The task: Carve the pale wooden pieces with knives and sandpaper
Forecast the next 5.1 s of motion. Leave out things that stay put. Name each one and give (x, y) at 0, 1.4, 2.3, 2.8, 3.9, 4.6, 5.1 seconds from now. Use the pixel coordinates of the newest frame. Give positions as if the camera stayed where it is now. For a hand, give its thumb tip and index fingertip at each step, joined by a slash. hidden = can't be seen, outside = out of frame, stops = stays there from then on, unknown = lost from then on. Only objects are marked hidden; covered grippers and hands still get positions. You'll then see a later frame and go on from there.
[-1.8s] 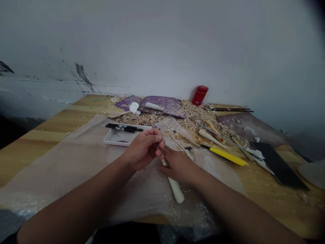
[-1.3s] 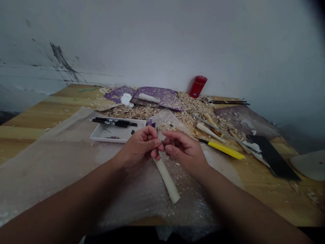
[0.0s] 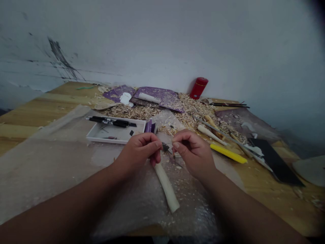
thick pale wooden stick: (166, 186) (166, 186) (166, 186) (166, 186) (165, 187) (164, 179) (165, 176)
left hand: (163, 143)/(161, 149) (168, 148)/(164, 155) (167, 148)/(163, 155) (168, 149)/(165, 156) (161, 162)/(157, 158) (164, 154)/(167, 147) (167, 151)/(167, 141)
right hand: (175, 144)/(175, 144) (170, 149)/(171, 156) (174, 145)/(179, 157) (173, 145)/(178, 156) (175, 146)/(176, 147) (175, 141)/(178, 143) (177, 142)/(179, 144)

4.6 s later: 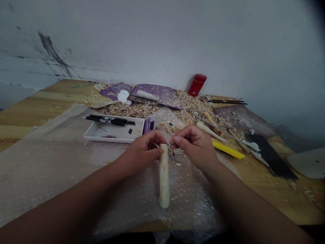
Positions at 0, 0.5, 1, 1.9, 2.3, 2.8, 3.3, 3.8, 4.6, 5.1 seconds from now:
thick pale wooden stick: (164, 176) (165, 174) (165, 176) (163, 173) (153, 169) (150, 166) (150, 166) (150, 165) (132, 146) (139, 155)
thin wood sliver: (169, 144) (170, 142) (171, 144) (172, 143) (172, 139) (180, 140) (175, 150) (174, 147) (174, 133) (175, 137)
left hand: (164, 151)/(166, 145) (167, 149)/(167, 139) (169, 148)/(171, 146) (170, 151)/(167, 144) (165, 143)/(164, 140) (166, 144)/(163, 140) (168, 150)/(166, 138) (166, 151)/(168, 138) (133, 117)/(133, 119) (138, 123)/(139, 126)
right hand: (175, 138)/(178, 140) (177, 140)/(179, 141) (176, 139)/(179, 141) (175, 145)/(177, 148) (175, 139)/(178, 142) (173, 140)/(171, 140) (171, 151)/(169, 149) (174, 150)/(172, 147) (176, 136)/(174, 130) (177, 134)/(175, 131)

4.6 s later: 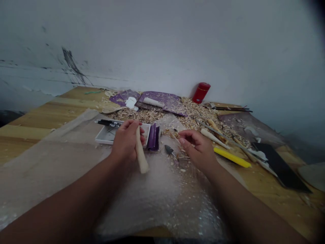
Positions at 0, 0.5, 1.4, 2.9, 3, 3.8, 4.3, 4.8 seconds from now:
thick pale wooden stick: (140, 150) (146, 159) (162, 178) (162, 169) (161, 172) (161, 170) (159, 169) (161, 170)
yellow utility knife: (229, 157) (229, 157) (229, 157) (185, 144) (184, 151) (179, 160) (182, 160) (180, 155)
thin wood sliver: (179, 139) (181, 143) (209, 132) hidden hidden hidden hidden hidden
left hand: (142, 123)/(141, 124) (146, 129)/(146, 131) (177, 173)/(166, 179) (174, 155)/(171, 156) (175, 159)/(173, 158) (174, 163)/(177, 153) (175, 163)/(174, 155) (182, 168)/(176, 158)
right hand: (182, 141)/(179, 136) (182, 140)/(181, 137) (212, 132)/(208, 136) (182, 148)/(180, 136) (178, 155)/(178, 144) (179, 164)/(175, 159) (173, 165)/(175, 158) (175, 161)/(178, 158)

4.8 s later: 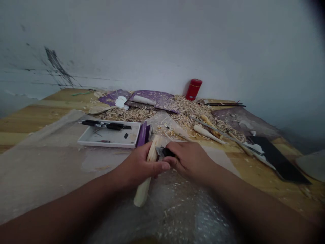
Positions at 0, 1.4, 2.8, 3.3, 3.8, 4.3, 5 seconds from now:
thick pale wooden stick: (148, 171) (149, 175) (144, 173) (144, 175) (143, 175) stops
left hand: (171, 167)/(165, 156) (162, 170)/(164, 158) (154, 140)/(157, 154) (153, 140)/(155, 155) (152, 141)/(156, 157) (151, 141)/(153, 164) (151, 141)/(152, 169)

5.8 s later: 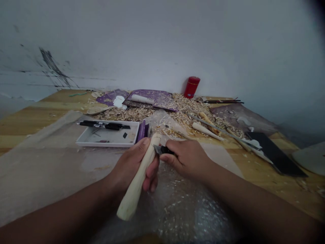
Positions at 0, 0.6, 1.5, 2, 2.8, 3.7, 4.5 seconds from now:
thick pale wooden stick: (141, 176) (142, 169) (141, 172) (144, 170) (142, 181) (154, 140) (150, 143)
yellow utility knife: (167, 150) (168, 148) (167, 147) (168, 148) (195, 120) (180, 134) (178, 136)
left hand: (151, 141)/(152, 169) (152, 140)/(156, 154) (151, 139)/(151, 169) (153, 139)/(158, 160) (153, 141)/(164, 154) (154, 147)/(154, 137) (157, 144)/(155, 137)
right hand: (160, 157)/(167, 154) (162, 154)/(169, 153) (161, 153)/(170, 148) (162, 153)/(170, 152) (182, 128)/(188, 132) (174, 138)/(181, 140) (172, 140)/(177, 141)

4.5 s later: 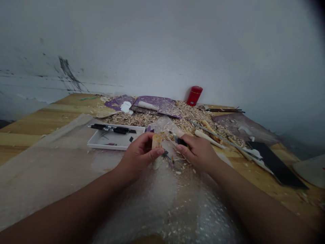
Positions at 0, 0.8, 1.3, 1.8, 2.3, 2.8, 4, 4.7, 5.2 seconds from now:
thick pale wooden stick: (157, 148) (161, 145) (161, 151) (156, 156) (155, 161) (154, 161) (155, 161) (155, 160) (157, 158)
yellow utility knife: (182, 142) (182, 142) (182, 141) (177, 147) (169, 157) (169, 156) (176, 143) (171, 147) (177, 142)
left hand: (163, 149)/(162, 142) (167, 160)/(167, 154) (162, 147)/(167, 138) (160, 145)/(165, 139) (159, 143)/(165, 142) (158, 144)/(165, 144) (157, 145)/(165, 149) (158, 146)/(164, 156) (161, 147)/(169, 151)
right hand: (177, 146)/(181, 147) (177, 146)/(181, 147) (177, 145)/(182, 147) (171, 152)/(175, 151) (164, 164)/(170, 159) (163, 165)/(170, 160) (171, 148)/(176, 148) stops

